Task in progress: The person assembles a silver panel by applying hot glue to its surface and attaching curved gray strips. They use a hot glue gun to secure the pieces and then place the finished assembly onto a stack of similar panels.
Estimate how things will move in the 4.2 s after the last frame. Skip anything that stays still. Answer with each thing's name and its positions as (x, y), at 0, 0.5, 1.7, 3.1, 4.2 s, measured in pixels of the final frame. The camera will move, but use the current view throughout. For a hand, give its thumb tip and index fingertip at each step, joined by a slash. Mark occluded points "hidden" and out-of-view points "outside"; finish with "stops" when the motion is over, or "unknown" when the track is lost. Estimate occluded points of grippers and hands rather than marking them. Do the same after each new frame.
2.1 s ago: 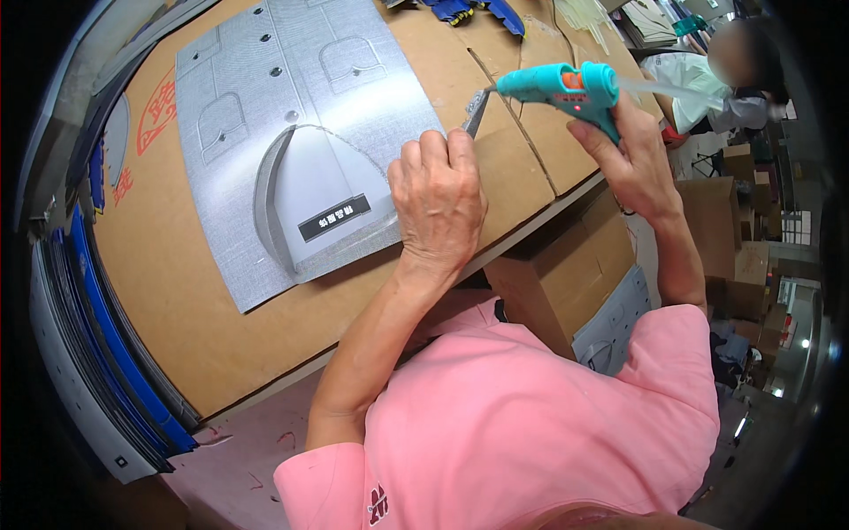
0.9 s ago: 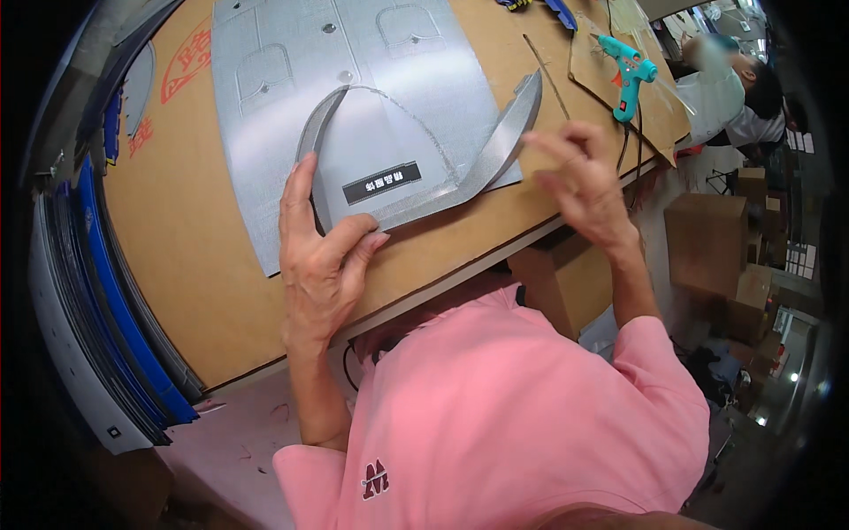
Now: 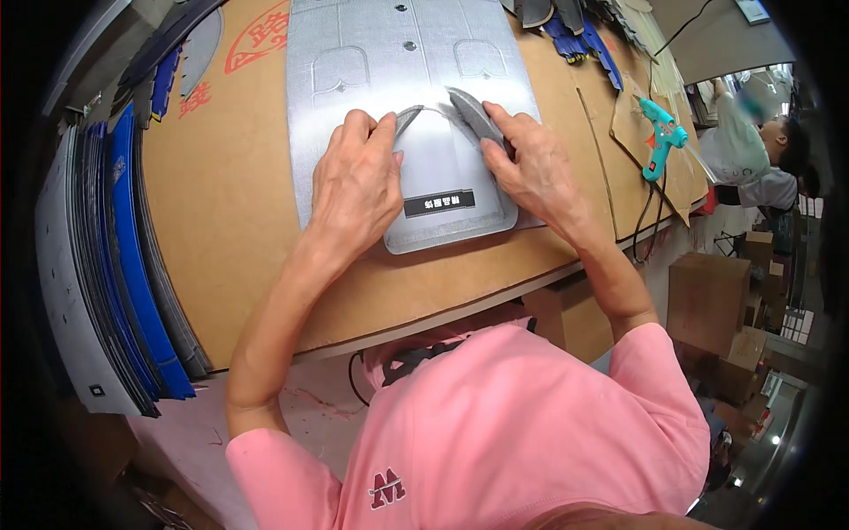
silver shirt-print panel: (414, 99) (414, 99) (414, 99) (436, 97) (687, 349)
curved gray collar strip: (451, 235) (451, 239) (450, 239) (427, 228) (648, 308)
left hand: (391, 155)/(390, 119) (383, 162)/(394, 123) (392, 130)/(418, 103) (334, 107)/(318, 63) (599, 219)/(609, 168)
right hand: (490, 145)/(493, 107) (486, 153)/(468, 113) (506, 173)/(491, 131) (505, 129)/(517, 106) (654, 387)/(656, 381)

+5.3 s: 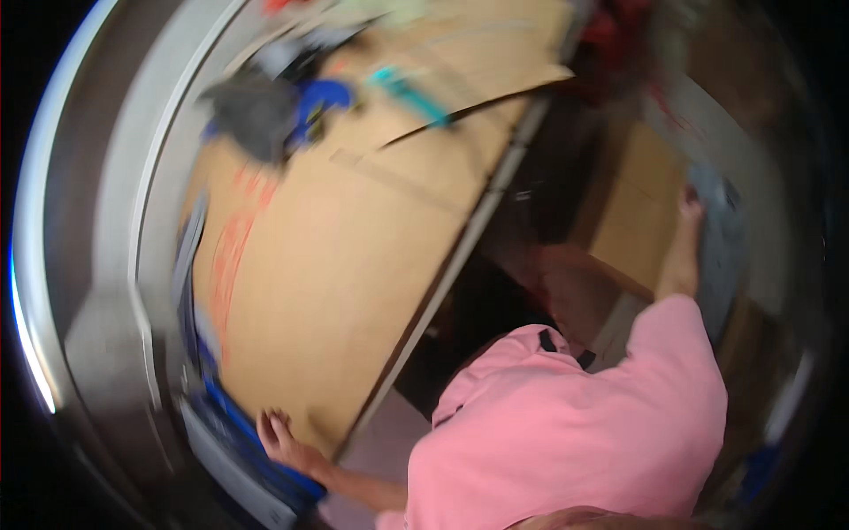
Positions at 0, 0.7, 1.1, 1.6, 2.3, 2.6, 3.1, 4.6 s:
silver shirt-print panel: (716, 238) (672, 326) stops
silver shirt-print panel: (232, 470) (241, 493) (252, 401) (263, 323) (277, 313) (287, 312) stops
left hand: (270, 418)/(261, 409) (297, 492)/(275, 486) (338, 380)/(331, 370) (351, 365)/(312, 357) (310, 491)/(287, 503) (302, 502)/(287, 505) (305, 499)/(284, 501) (279, 487)/(268, 474)
right hand: (698, 191)/(692, 182) (672, 79)/(669, 81) (483, 108)/(475, 103) (432, 189)/(433, 184) (368, 274)/(332, 257) (373, 268)/(339, 249) (377, 265)/(342, 249) (282, 401)/(280, 382)

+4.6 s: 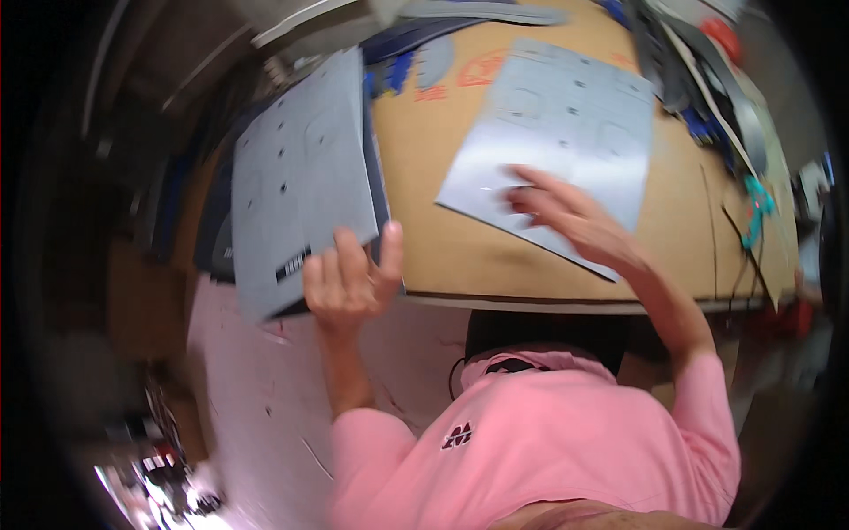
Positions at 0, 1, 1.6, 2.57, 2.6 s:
bunch of silver panels: (302, 179) (560, 148) (584, 148) (581, 156) (583, 156)
dark navy shirt-print panel: (216, 232) (324, 182) (298, 166) stops
left hand: (354, 239)/(393, 219) (285, 209)/(270, 190) (401, 162)/(372, 122) (521, 227)/(500, 175) (525, 225)/(502, 173)
right hand: (525, 197)/(509, 176) (628, 172)/(619, 169) (647, 180)/(636, 177) (642, 187)/(664, 171) (640, 185)/(663, 168)

